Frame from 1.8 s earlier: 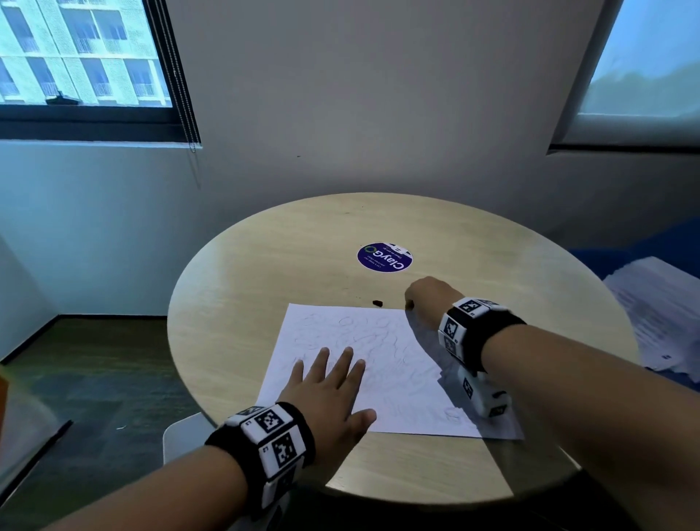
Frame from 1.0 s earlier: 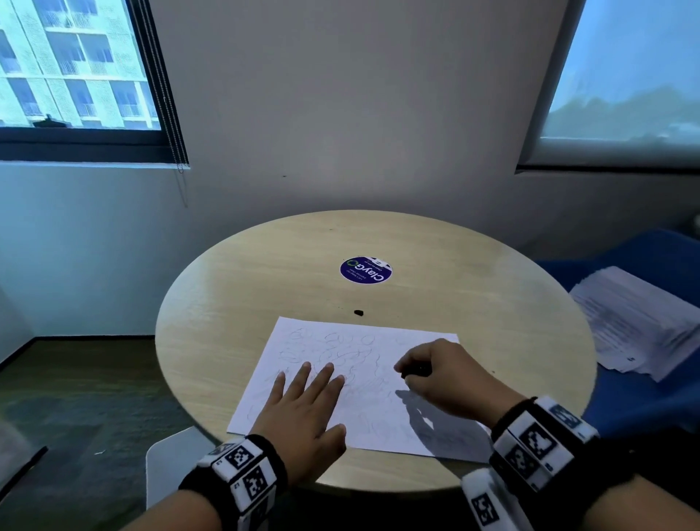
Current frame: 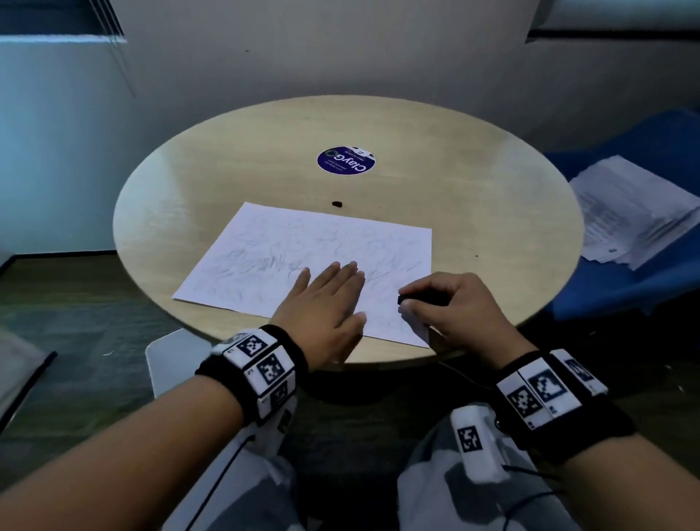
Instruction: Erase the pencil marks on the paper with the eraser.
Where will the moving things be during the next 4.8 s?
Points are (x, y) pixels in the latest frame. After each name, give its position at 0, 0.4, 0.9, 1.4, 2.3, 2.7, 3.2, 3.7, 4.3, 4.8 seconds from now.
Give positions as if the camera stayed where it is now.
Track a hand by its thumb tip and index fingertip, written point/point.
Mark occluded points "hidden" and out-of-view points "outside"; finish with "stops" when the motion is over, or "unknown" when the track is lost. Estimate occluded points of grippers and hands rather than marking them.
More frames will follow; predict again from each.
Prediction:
black eraser: (407, 299) (400, 315) (399, 308) (394, 317) (387, 309) (379, 320) (378, 321) (381, 316) (379, 325) (387, 315)
left hand: (364, 309)/(361, 268) (385, 330)/(366, 268) (387, 333)/(375, 270) (387, 334)/(376, 271) (384, 333)/(376, 271) (385, 335)/(376, 271) (385, 334)/(374, 271) (366, 320)/(374, 269) (359, 317)/(373, 269) (360, 317)/(374, 269)
right hand: (405, 306)/(403, 299) (406, 321)/(399, 315) (404, 315)/(396, 312) (400, 318)/(393, 318) (390, 315)/(381, 313) (384, 317)/(376, 316) (383, 319)/(376, 318) (386, 319)/(377, 317) (385, 327)/(377, 326) (391, 317)/(382, 316)

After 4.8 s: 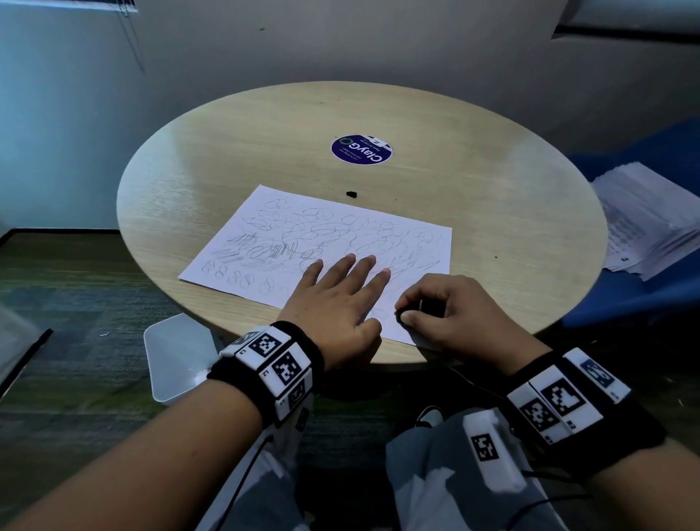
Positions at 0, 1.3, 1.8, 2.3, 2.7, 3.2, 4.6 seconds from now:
black eraser: (402, 314) (405, 318) (417, 312) (412, 312) (407, 316) (415, 316) (406, 316)
left hand: (374, 314)/(389, 265) (389, 323)/(390, 266) (389, 323)/(399, 273) (396, 330)/(402, 277) stops
right hand: (407, 317)/(398, 315) (411, 326)/(404, 324) (424, 317)/(417, 315) (415, 315)/(407, 313) (413, 324)/(405, 321) (419, 319)/(412, 317) (410, 320)/(403, 317)

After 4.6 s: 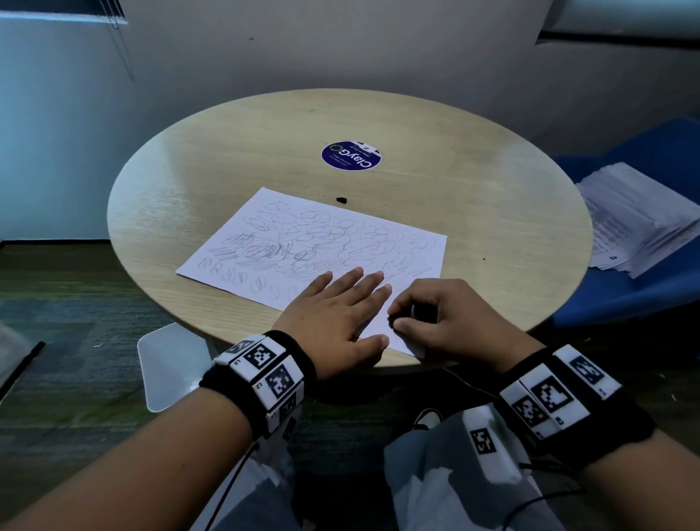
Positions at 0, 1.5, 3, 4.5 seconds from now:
black eraser: (396, 320) (408, 328) (395, 323) (399, 324)
right hand: (400, 324)/(392, 321) (415, 326)/(408, 323) (400, 325)/(392, 322) (402, 326)/(395, 322)

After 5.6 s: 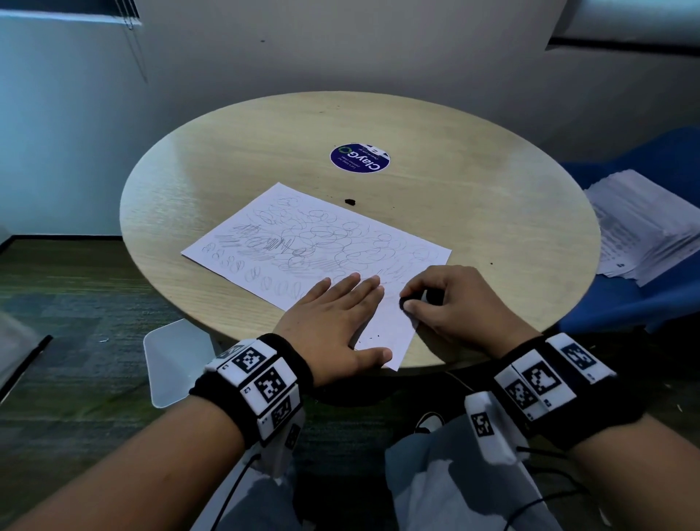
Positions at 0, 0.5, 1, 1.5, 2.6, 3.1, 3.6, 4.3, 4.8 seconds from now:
white paper sheet with pencil marks: (324, 259) (323, 259) (331, 255) (340, 251) stops
black eraser: (406, 302) (390, 314) (398, 315) (408, 302) (404, 320) (423, 304) (397, 328) (418, 308) (412, 296)
left hand: (392, 351)/(386, 280) (390, 351)/(386, 280) (382, 346)/(382, 280) (391, 338)/(388, 277) (391, 339)/(389, 276) (392, 338)/(389, 275) (392, 339)/(389, 276) (385, 338)/(384, 274) (384, 339)/(374, 266)
right hand: (409, 304)/(402, 302) (392, 320)/(385, 320) (399, 318)/(393, 315) (405, 313)/(397, 312) (409, 326)/(403, 326) (422, 308)/(415, 308) (403, 330)/(396, 331) (424, 311)/(417, 313) (412, 298)/(406, 300)

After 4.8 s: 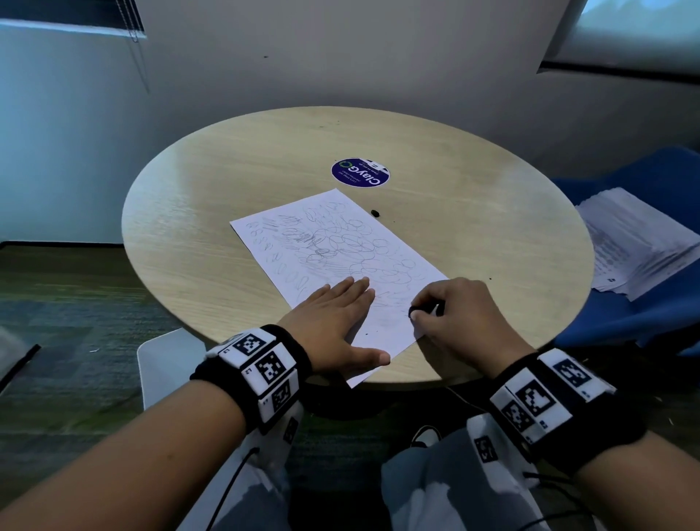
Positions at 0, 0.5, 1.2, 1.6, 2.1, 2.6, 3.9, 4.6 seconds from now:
black eraser: (415, 311) (381, 330) (388, 325) (370, 332) (386, 317) (374, 331) (407, 310) (404, 308)
right hand: (415, 313)/(408, 315) (390, 330)/(383, 332) (394, 330)/(386, 332) (379, 337)/(372, 339) (393, 317)/(387, 321) (383, 331)/(376, 336) (410, 312)/(404, 315) (408, 307)/(402, 311)

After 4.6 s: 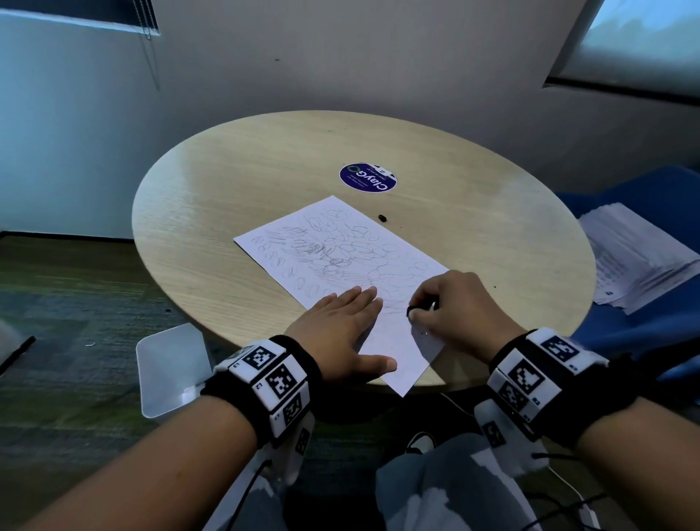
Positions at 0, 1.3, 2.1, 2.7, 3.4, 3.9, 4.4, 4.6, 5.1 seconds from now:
black eraser: (411, 312) (399, 323) (402, 328) (382, 335) (383, 327) (379, 336) (377, 341) (373, 324) (373, 336)
left hand: (396, 359)/(386, 287) (395, 359)/(385, 288) (394, 357)/(380, 284) (384, 354)/(362, 282) stops
right hand: (415, 311)/(409, 315) (405, 323)/(398, 327) (407, 330)/(400, 332) (389, 333)/(382, 335) (387, 330)/(381, 329) (386, 341)/(376, 340) (383, 343)/(374, 343) (378, 326)/(370, 326) (379, 340)/(371, 339)

